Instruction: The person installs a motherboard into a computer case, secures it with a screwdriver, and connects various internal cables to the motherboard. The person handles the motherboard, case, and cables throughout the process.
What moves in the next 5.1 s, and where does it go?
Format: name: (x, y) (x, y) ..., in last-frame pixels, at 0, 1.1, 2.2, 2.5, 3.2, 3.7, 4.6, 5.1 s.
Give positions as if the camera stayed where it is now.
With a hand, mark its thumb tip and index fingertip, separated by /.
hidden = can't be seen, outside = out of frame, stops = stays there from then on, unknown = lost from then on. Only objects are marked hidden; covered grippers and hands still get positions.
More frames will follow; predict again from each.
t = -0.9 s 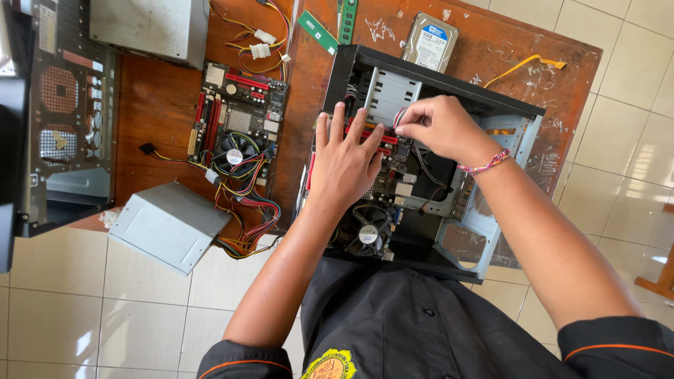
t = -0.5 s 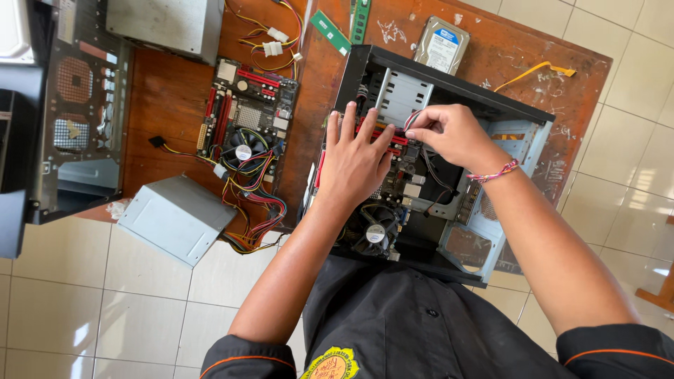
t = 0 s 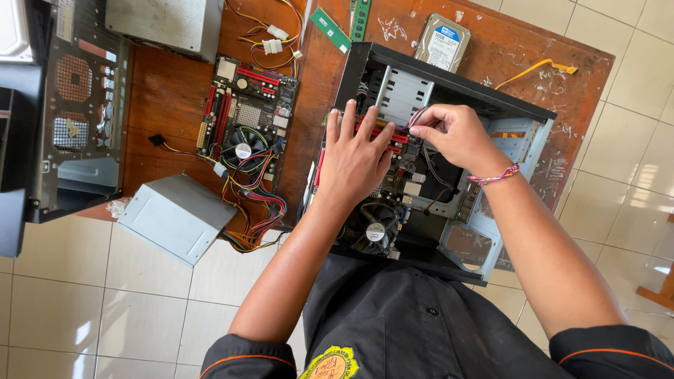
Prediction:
thin red, white and black connector cable bundle: (415, 118) (413, 118) (413, 120) (412, 119) (427, 124) (438, 139) (428, 127) (416, 130)
right hand: (412, 131)/(413, 127) (410, 131)/(411, 126) (407, 132)/(412, 130) (407, 133)/(413, 131) (428, 131)/(427, 132) (445, 143)/(436, 148) (418, 123)/(420, 121) (407, 130)/(409, 132)

